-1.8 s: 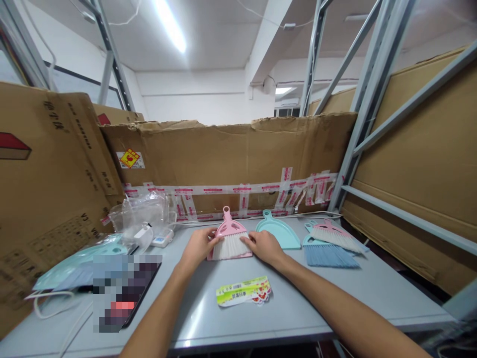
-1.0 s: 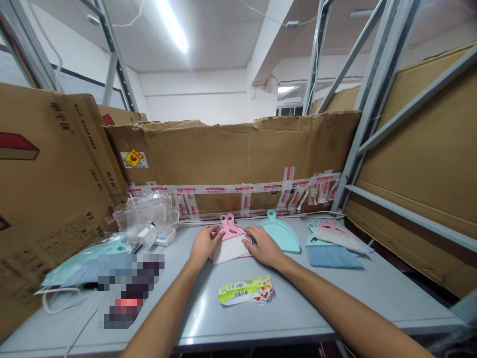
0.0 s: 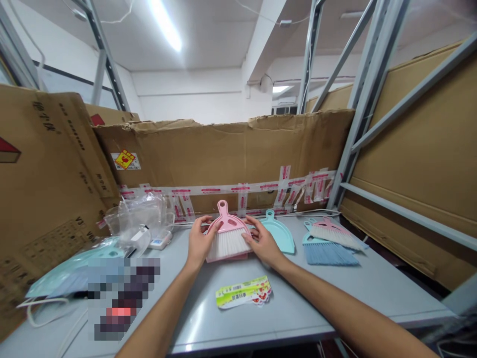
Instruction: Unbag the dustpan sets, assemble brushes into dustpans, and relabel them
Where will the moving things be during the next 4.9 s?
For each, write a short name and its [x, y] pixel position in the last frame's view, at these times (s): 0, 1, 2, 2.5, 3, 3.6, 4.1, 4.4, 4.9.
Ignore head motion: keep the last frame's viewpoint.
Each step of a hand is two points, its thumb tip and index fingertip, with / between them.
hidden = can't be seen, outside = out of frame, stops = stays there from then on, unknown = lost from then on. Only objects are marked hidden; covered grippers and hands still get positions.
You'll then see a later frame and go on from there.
pink hand brush with white bristles: [227, 235] [218, 248] [218, 247] [223, 246] [187, 240] [176, 243] [182, 241] stops
pink dustpan: [227, 230] [219, 242] [219, 241] [224, 241] [189, 237] [175, 239] [182, 238] stops
pink dustpan: [236, 257] hidden hidden hidden [226, 242] [231, 240] stops
teal dustpan: [277, 235] [277, 235] [277, 235] [277, 235] [277, 235] [277, 235] [277, 235] [277, 235] [287, 232]
left hand: [220, 223]/[214, 219] [226, 228]/[229, 227] [225, 227]/[227, 228] [221, 238]/[220, 225] [188, 230]/[186, 227] [205, 235]/[202, 229] [205, 236]/[203, 228] [217, 232]/[218, 229] [217, 239]/[220, 235]
right hand: [243, 235]/[243, 218] [242, 240]/[239, 232] [241, 242]/[239, 232] [246, 234]/[243, 230] [236, 258]/[232, 247] [244, 253]/[244, 254] [248, 250]/[246, 249] [251, 239]/[248, 232] [255, 239]/[255, 230]

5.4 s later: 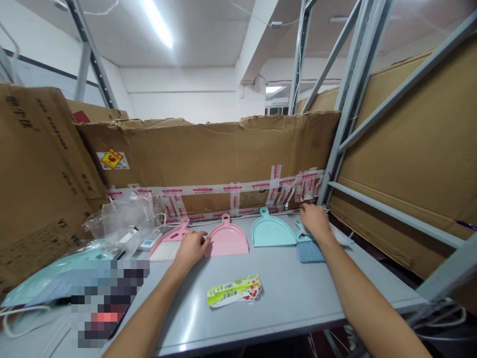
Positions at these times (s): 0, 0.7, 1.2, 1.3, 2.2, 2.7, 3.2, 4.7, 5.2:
pink dustpan: [227, 239] [222, 230] [227, 226] [229, 229] [234, 241] [231, 236] [230, 237] [236, 230] [236, 229]
pink hand brush with white bristles: [335, 233] [312, 230] [308, 229] [308, 229] [294, 211] [271, 216] hidden [234, 241] [236, 243]
left hand: [209, 238]/[210, 238] [203, 230]/[204, 225] [208, 233]/[208, 221] [210, 236]/[211, 222] [216, 244]/[224, 231] [214, 240]/[220, 228] [215, 240]/[221, 228] [233, 239]/[233, 232] [234, 241]/[230, 246]
right hand: [301, 210]/[300, 210] [317, 221]/[314, 216] [304, 216]/[310, 221] [304, 216]/[310, 221] [309, 191]/[311, 196] [290, 199]/[296, 203] unknown

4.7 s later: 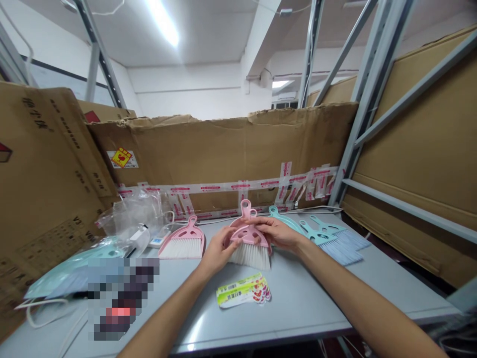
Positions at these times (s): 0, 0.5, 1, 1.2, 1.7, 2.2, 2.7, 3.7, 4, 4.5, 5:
pink dustpan: [245, 229] [244, 229] [243, 228] [245, 233] [236, 236] [233, 237] [232, 238] [230, 238] [230, 239] [226, 238] [223, 235]
pink hand brush with white bristles: [250, 244] [251, 246] [244, 238] [245, 241] [237, 246] [232, 246] [232, 245] [230, 244] [229, 243] [224, 242] [222, 239]
left hand: [242, 239]/[242, 231] [243, 241]/[239, 245] [237, 236]/[237, 227] [237, 237]/[230, 214] [235, 233]/[237, 224] [234, 231]/[235, 227] [235, 231]/[236, 227] [225, 227]/[220, 216] [220, 230]/[220, 216] [206, 240]/[201, 251] [207, 239]/[202, 250]
right hand: [255, 229]/[246, 223] [260, 221]/[252, 216] [252, 228]/[251, 217] [251, 229]/[248, 227] [244, 233]/[244, 232] [242, 233]/[240, 232] [242, 233]/[240, 232] [242, 236]/[243, 221] [241, 253]/[240, 229] [238, 257]/[236, 241] [234, 254]/[233, 239]

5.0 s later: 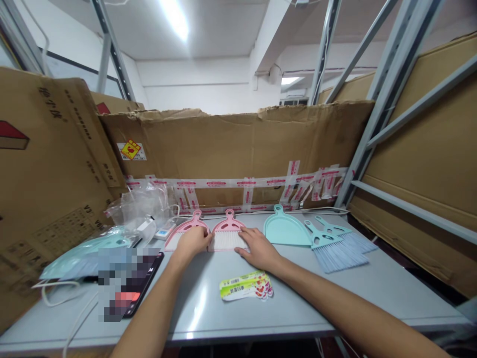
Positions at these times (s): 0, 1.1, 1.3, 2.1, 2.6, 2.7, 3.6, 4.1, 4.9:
teal dustpan: [286, 229] [286, 229] [286, 229] [285, 229] [267, 229] [260, 235] [244, 228] [244, 229] [254, 231]
teal hand brush with blue bristles: [332, 247] [332, 247] [332, 247] [332, 247] [332, 247] [332, 247] [324, 247] [292, 222] [255, 236]
left hand: [211, 234]/[206, 243] [210, 234]/[206, 243] [211, 234]/[205, 243] [229, 233]/[221, 244] [239, 230]/[240, 241] [240, 231]/[242, 240] [227, 225]/[230, 223] [230, 225]/[234, 223] [246, 233]/[244, 226]
right hand: [237, 250]/[236, 235] [238, 249]/[236, 235] [238, 250]/[236, 235] [292, 215]/[287, 214] [274, 212]/[273, 212] [269, 216]/[267, 216] [305, 218]/[305, 215] [303, 192]/[299, 186] [259, 222]/[261, 201]

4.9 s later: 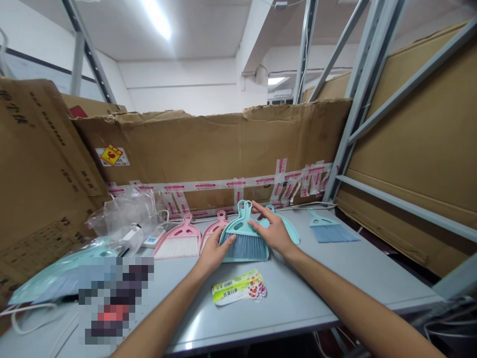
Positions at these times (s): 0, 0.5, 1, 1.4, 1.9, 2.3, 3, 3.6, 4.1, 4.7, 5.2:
teal dustpan: [244, 233] [248, 236] [251, 239] [252, 239] [240, 229] [241, 229] [267, 223] [272, 232] stops
teal dustpan: [288, 229] [288, 229] [288, 229] [288, 229] [288, 229] [293, 222] [297, 232] [289, 223] [301, 216] [247, 226] [239, 221]
teal hand brush with blue bristles: [245, 238] [248, 240] [250, 243] [251, 243] [241, 233] [241, 233] [267, 226] [267, 235] stops
left hand: [237, 235]/[236, 228] [238, 236]/[237, 229] [239, 238]/[240, 233] [240, 238]/[240, 234] [227, 227]/[226, 223] [226, 233]/[227, 222] [228, 230]/[229, 227] [242, 255]/[249, 251] [243, 255]/[250, 251] [234, 236]/[231, 223] [227, 237]/[225, 223]
right hand: [249, 222]/[251, 201] [246, 223]/[244, 221] [248, 222]/[248, 225] [247, 222]/[250, 226] [254, 217]/[250, 223] [262, 228]/[267, 235] [273, 212]/[271, 217] [289, 209]/[290, 209] [312, 196]/[308, 196] [268, 207]/[263, 211] [307, 216]/[303, 212]

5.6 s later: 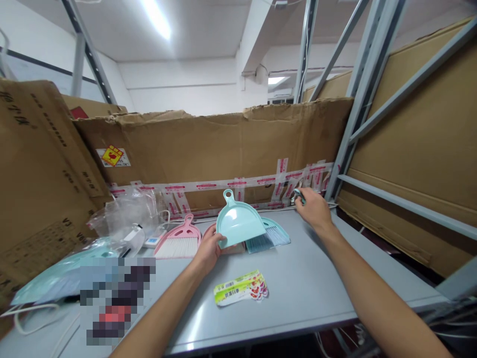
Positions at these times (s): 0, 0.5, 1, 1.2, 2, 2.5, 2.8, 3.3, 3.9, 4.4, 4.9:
teal dustpan: [238, 222] [241, 230] [247, 235] [248, 234] [252, 238] [253, 237] [260, 229] [309, 225] [300, 226] [298, 228] [305, 222]
teal hand brush with blue bristles: [307, 202] [270, 239] [247, 239] [248, 238] [252, 241] [253, 241] [262, 232] [311, 228] [302, 230] [301, 234] [306, 224]
left hand: [227, 238]/[225, 227] [231, 241]/[230, 231] [241, 237]/[242, 228] [240, 237]/[242, 229] [243, 240]/[245, 232] [244, 241]/[245, 232] [242, 238]/[246, 234] [243, 241]/[245, 243] [251, 254]/[253, 249] [247, 252]/[252, 244] [232, 241]/[239, 237]
right hand: [299, 198]/[295, 191] [268, 208]/[268, 197] [253, 219]/[253, 205] [252, 221]/[253, 207] [252, 220]/[252, 216] [252, 220]/[252, 217] [260, 211]/[259, 209] [297, 211]/[302, 212] [284, 218]/[284, 221] [279, 227]/[288, 232] [257, 300]/[242, 273]

